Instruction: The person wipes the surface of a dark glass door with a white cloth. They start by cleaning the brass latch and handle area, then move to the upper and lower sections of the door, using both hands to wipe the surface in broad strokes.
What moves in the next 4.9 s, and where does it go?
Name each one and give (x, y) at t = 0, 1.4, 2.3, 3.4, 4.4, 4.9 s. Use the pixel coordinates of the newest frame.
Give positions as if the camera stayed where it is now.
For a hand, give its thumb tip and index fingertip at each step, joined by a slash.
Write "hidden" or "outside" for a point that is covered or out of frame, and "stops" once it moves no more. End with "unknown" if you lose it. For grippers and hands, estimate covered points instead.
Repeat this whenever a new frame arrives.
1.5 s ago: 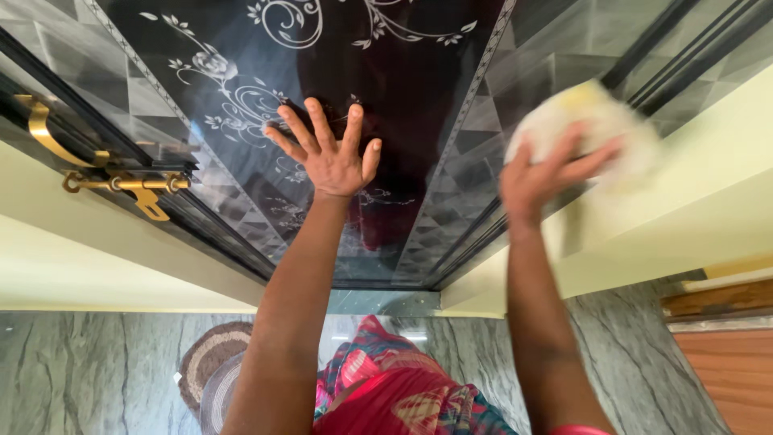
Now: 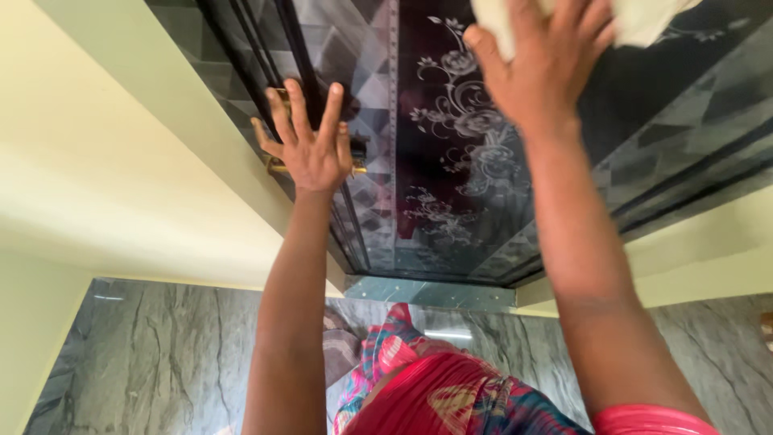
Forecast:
white cloth with yellow stain: (580, 14) (669, 185) (470, 184) (589, 126) (360, 210) (452, 210)
left hand: (338, 123)/(334, 87) (325, 131)/(320, 91) (329, 133)/(324, 94) (346, 114)/(336, 87) (455, 110)/(453, 77) (453, 108)/(445, 74)
right hand: (475, 46)/outside (623, 176)/(681, 172) (416, 198)/(411, 177) (497, 159)/(533, 121) (380, 229)/(362, 222) (463, 237)/(444, 220)

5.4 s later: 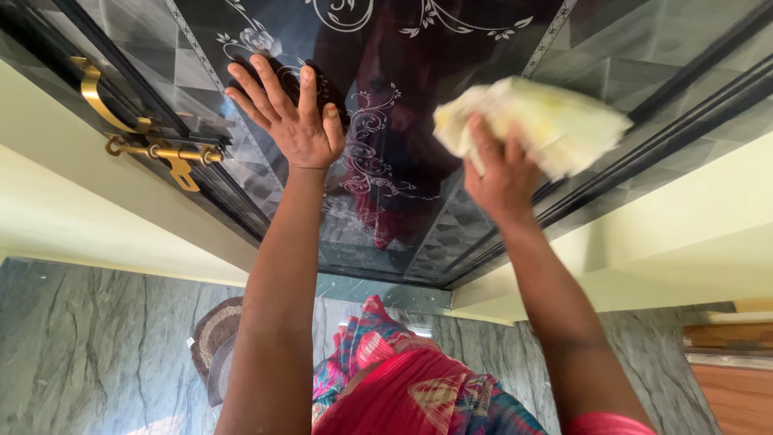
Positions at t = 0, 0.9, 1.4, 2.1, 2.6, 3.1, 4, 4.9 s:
white cloth with yellow stain: (537, 124) (435, 215) (596, 140) (429, 197) (380, 74) (374, 93) hidden (347, 140)
left hand: (325, 104)/(305, 67) (321, 101)/(302, 66) (320, 96)/(298, 62) (321, 99)/(301, 68) (379, 160)/(355, 117) (413, 124)/(395, 76) unknown
right hand: (469, 153)/(473, 119) (447, 230)/(440, 224) (543, 170)/(557, 143) (424, 212)/(428, 187) (352, 109)/(345, 74) (435, 65)/(438, 48) (448, 96)/(503, 73) (449, 92)/(500, 67)

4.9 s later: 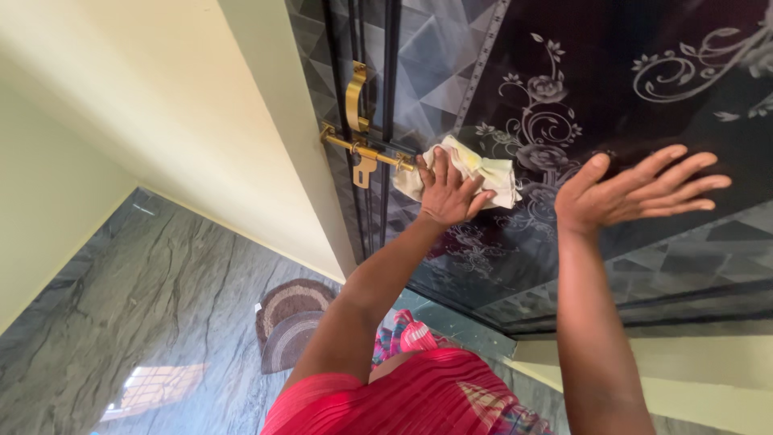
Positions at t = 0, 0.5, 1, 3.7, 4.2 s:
white cloth with yellow stain: (465, 173) (465, 110) outside outside (668, 213)
right hand: (607, 157)/(681, 147) (602, 166)/(676, 157) (587, 167)/(653, 155) outside (586, 208)/(625, 181)

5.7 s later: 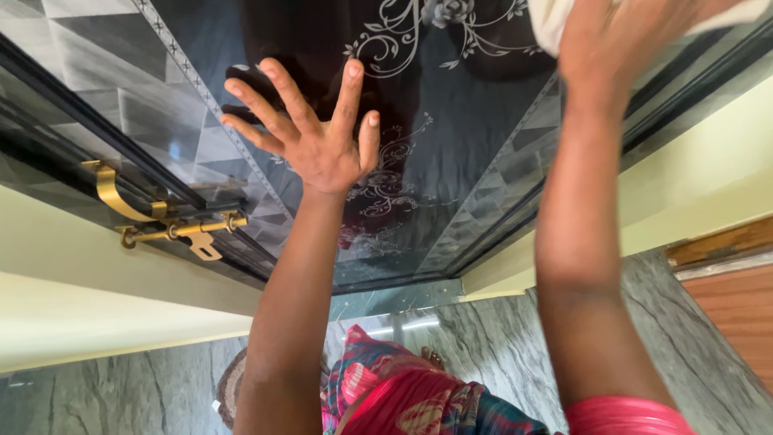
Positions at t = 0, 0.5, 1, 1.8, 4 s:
white cloth with yellow stain: hidden (598, 101) (685, 23) (505, 201) (8, 12)
left hand: (368, 109)/(353, 59) (368, 105)/(353, 59) (372, 105)/(351, 53) (359, 96)/(335, 47) (103, 177)/(102, 173)

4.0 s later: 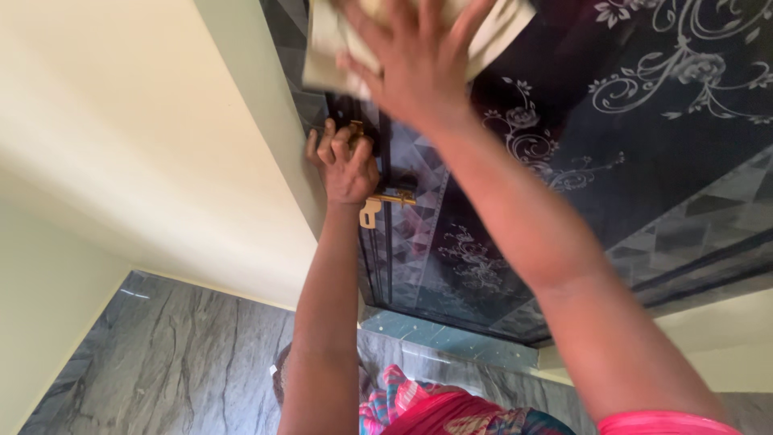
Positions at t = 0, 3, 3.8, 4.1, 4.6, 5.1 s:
white cloth with yellow stain: (405, 36) outside (699, 81) (564, 172) (594, 222) outside
left hand: (365, 147)/(367, 143) (474, 144)/(470, 112) (472, 137)/(467, 107) (466, 140)/(468, 109) (470, 139)/(466, 107) (468, 130)/(463, 96)
right hand: (350, 45)/outside outside (607, 80)/(704, 42) (488, 192)/(517, 162) (545, 233)/(577, 217) outside

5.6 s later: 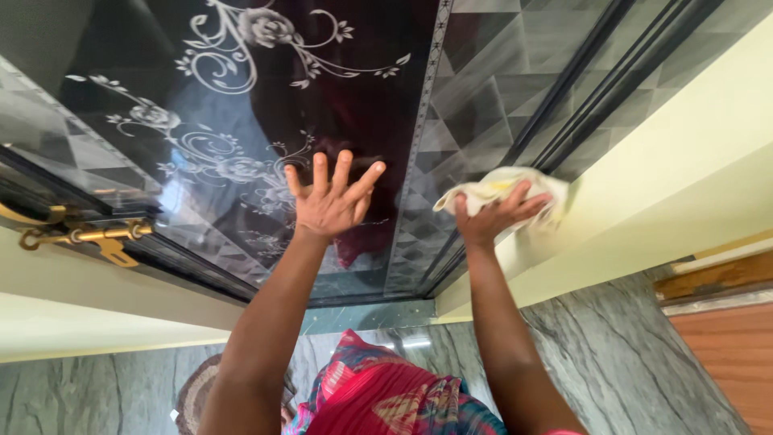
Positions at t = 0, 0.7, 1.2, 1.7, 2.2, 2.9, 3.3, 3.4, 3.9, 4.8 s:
white cloth with yellow stain: (507, 196) (465, 148) (425, 211) (520, 198) (482, 230) (426, 179) (245, 167) (240, 170) (70, 181) (34, 216)
left hand: (369, 180)/(382, 161) (369, 186)/(375, 168) (363, 183)/(376, 163) (363, 182)/(375, 162) (362, 183)/(373, 163) (361, 208)/(362, 174) (253, 232)/(234, 204) (231, 222)/(214, 186) (186, 159)/(31, 160) (58, 228)/(13, 208)
right hand: (462, 197)/(523, 185) (402, 173)/(418, 157) (388, 219)/(405, 215) (472, 200)/(487, 193) (452, 219)/(505, 229) (373, 199)/(416, 174) (241, 221)/(209, 186) (251, 222)/(211, 191) (304, 178)/(301, 148) (306, 180)/(307, 152)

